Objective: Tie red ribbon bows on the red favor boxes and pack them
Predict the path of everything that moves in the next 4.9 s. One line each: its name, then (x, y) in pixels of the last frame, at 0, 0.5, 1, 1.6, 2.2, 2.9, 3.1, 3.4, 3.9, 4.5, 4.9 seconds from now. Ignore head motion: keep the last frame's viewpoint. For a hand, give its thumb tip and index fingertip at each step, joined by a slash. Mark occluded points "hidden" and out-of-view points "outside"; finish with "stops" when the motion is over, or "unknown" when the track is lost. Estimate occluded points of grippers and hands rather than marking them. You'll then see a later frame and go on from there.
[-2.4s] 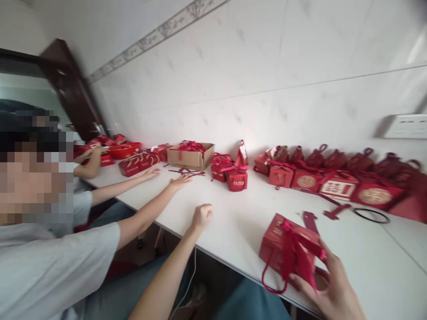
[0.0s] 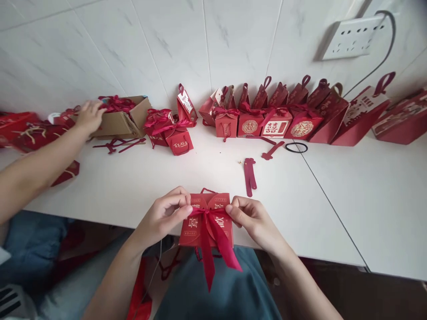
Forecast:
square red favor box with ribbon bow: (207, 221) (206, 226) (209, 230) (208, 235) (210, 232) (209, 232) (216, 239) (236, 258) (232, 272) (231, 280) (230, 279)
left hand: (189, 204)/(178, 220) (189, 207)/(176, 225) (188, 216)/(199, 219) (185, 210)/(190, 208) (188, 218)/(187, 223) (192, 219)/(187, 229) (193, 247)/(190, 253) (225, 314)/outside outside outside outside
right hand: (226, 203)/(240, 220) (224, 207)/(241, 225) (235, 217)/(249, 236) (235, 220)/(248, 235) (234, 214)/(245, 236) (220, 264)/(236, 196) (222, 256)/(252, 208) (235, 267)/(300, 264) (230, 283)/(300, 276) (233, 284)/(305, 285) (232, 285)/(305, 283)

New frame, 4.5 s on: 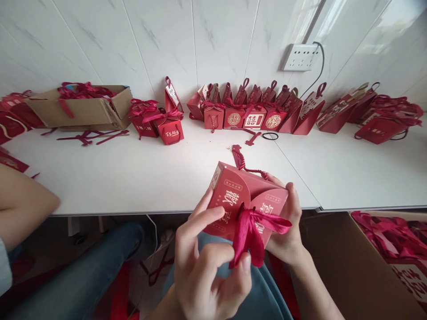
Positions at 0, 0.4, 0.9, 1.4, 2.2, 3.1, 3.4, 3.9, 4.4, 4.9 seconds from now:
square red favor box with ribbon bow: (244, 209) (243, 209) (244, 210) (243, 209) (251, 211) (323, 180) (347, 169) (310, 188) (331, 220) (359, 238)
left hand: (232, 248)/(235, 257) (242, 249)/(246, 260) (242, 250)/(244, 263) (244, 246)/(247, 262) (218, 229)/(218, 242) (239, 175)/(235, 182) (241, 178)/(239, 185) (249, 177)/(250, 180) (322, 246)/(328, 255) (340, 252)/(347, 264)

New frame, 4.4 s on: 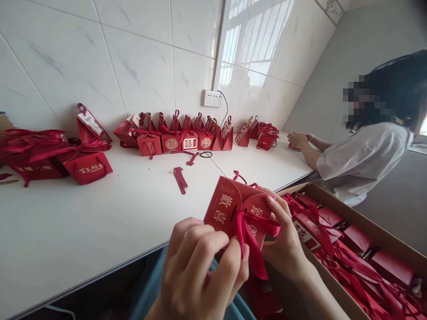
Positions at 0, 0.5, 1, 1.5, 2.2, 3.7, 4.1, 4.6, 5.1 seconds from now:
square red favor box with ribbon bow: (239, 216) (258, 220) (330, 197) (361, 210) hidden (289, 203) stops
left hand: (234, 241)/(237, 246) (244, 239)/(248, 247) (226, 213)/(222, 195) (215, 210)/(221, 195) (218, 210)/(222, 196) (218, 212)/(223, 196) (218, 212)/(224, 197) (221, 212)/(223, 196) (221, 212)/(223, 196)
right hand: (245, 230)/(270, 198) (257, 234)/(292, 203) (343, 211)/(329, 192) (385, 217)/(349, 204) unknown

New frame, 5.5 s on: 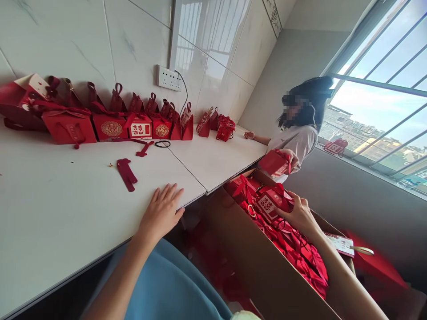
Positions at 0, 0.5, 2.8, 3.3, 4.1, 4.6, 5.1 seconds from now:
red favor box with white label: (272, 203) (251, 206) hidden hidden hidden hidden hidden
hexagonal red favor box with gold emblem: hidden hidden outside outside (199, 168) (214, 156) (227, 141)
left hand: (180, 205)/(182, 189) (180, 205)/(182, 189) outside outside (125, 200)/(133, 201) (125, 201)/(134, 205) (125, 203)/(136, 207)
right hand: (274, 206)/(287, 192) (252, 210)/(261, 196) (155, 215)/(148, 218) (158, 214)/(147, 218) (197, 177)/(208, 166) (207, 159)/(221, 156) (210, 147)/(223, 144)

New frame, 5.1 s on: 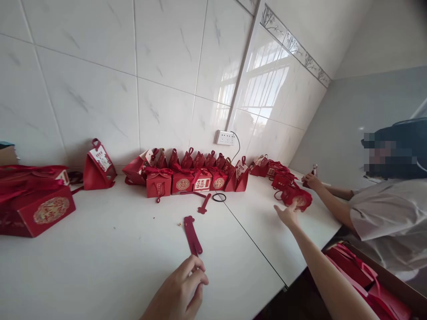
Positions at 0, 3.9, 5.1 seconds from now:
hexagonal red favor box with gold emblem: (37, 207) outside (142, 285)
left hand: (196, 281)/(205, 290) (45, 319)/outside outside
right hand: (273, 203)/(288, 200) outside/(183, 287) (176, 233)/(171, 234)

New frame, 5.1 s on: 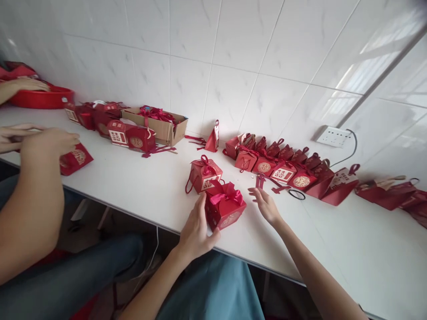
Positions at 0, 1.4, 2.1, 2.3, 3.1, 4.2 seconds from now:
hexagonal red favor box with gold emblem: (225, 206) (242, 220) (249, 239) (246, 242) (244, 238) (249, 239)
left hand: (217, 226)/(206, 193) (174, 187)/(164, 198) (255, 241)/(246, 218) (240, 235)/(237, 214) (235, 215)/(237, 222) (237, 213)/(236, 218)
right hand: (255, 188)/(248, 190) (319, 207)/(318, 213) (257, 222)/(251, 229) (250, 225)/(246, 233) (252, 222)/(251, 227) (272, 215)/(275, 227)

